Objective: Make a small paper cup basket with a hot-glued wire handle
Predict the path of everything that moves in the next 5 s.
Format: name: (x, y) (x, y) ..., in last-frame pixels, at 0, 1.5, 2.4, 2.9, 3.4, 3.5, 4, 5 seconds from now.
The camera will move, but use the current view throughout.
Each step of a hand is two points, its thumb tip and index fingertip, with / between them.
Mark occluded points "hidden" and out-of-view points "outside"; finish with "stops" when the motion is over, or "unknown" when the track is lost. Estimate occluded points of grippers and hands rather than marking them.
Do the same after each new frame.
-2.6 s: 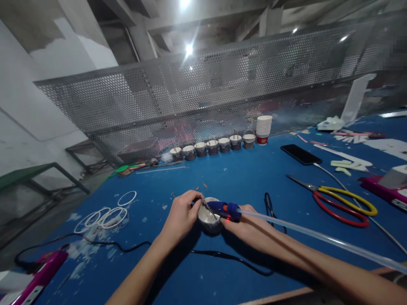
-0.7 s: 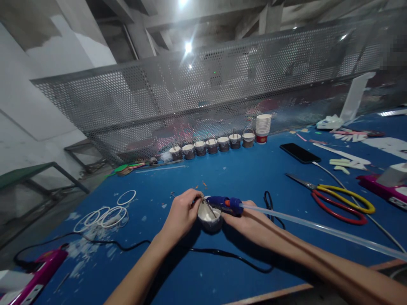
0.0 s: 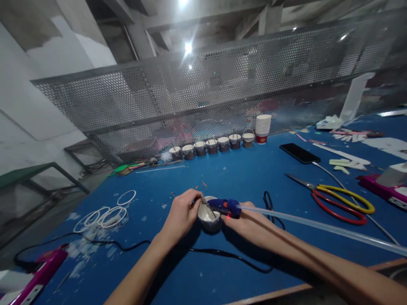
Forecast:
blue hot glue gun: (229, 208) (227, 207) (231, 205) (229, 206) (228, 207) (227, 207) (229, 205) (248, 184)
right hand: (224, 214)/(232, 222) (223, 216)/(231, 221) (226, 213)/(234, 223) (223, 213)/(233, 221) (224, 215)/(229, 225) (223, 215)/(228, 225) (224, 212)/(227, 224) (242, 189)/(245, 199)

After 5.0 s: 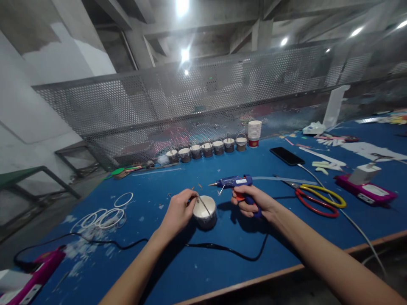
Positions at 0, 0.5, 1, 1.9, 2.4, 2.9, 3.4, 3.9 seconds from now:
blue hot glue gun: (238, 184) (238, 183) (243, 179) stops
right hand: (234, 189)/(236, 198) (231, 186)/(233, 191) (235, 181)/(240, 186) (237, 180)/(240, 184) (236, 181)/(239, 185) stops

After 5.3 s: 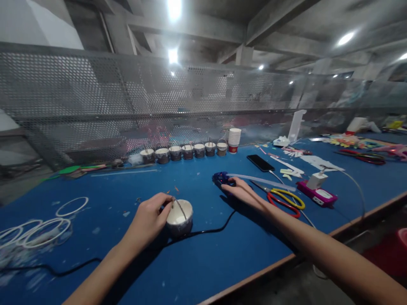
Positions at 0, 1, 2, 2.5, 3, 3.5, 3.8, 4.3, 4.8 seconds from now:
small paper cup basket with wire handle: (180, 218) (180, 218) (182, 215) (189, 206) (188, 205) (190, 206) (191, 208) (193, 211) (196, 213)
left hand: (172, 203)/(175, 206) (171, 204)/(174, 209) (171, 204)/(173, 209) (172, 212)/(176, 197) (184, 216)/(182, 198) (187, 215)/(181, 198) (187, 220)/(183, 202) (182, 228)/(184, 212) (191, 223)/(185, 209)
right hand: (222, 186)/(225, 185) (177, 239)/(181, 203) (186, 230)/(182, 200) (197, 214)/(189, 192) (199, 212)/(190, 189) (202, 196)/(200, 186) (204, 201)/(200, 192) (199, 222)/(197, 196) (194, 229)/(200, 203)

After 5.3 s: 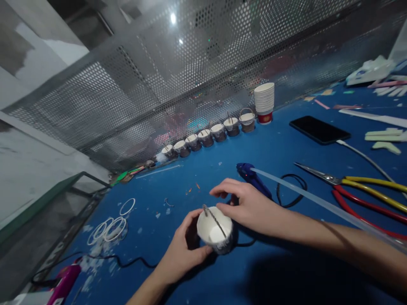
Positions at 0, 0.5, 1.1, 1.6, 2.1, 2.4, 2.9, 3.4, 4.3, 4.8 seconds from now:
small paper cup basket with wire handle: (216, 230) (217, 231) (216, 231) (216, 232) (198, 208) (191, 191) (190, 191) (191, 191) (191, 193) (195, 188)
left hand: (213, 248)/(206, 214) (213, 249)/(209, 215) (213, 249)/(209, 215) (213, 248)/(209, 215) (199, 220)/(187, 196) (195, 198)/(183, 185) (195, 203)/(183, 186) unknown
right hand: (219, 204)/(209, 198) (210, 208)/(206, 214) (208, 211)/(205, 214) (208, 211)/(205, 214) (221, 195)/(210, 191) (221, 203)/(212, 192) (212, 207)/(208, 194) (195, 182)/(194, 180) (196, 181)/(193, 178) (199, 176)/(197, 174)

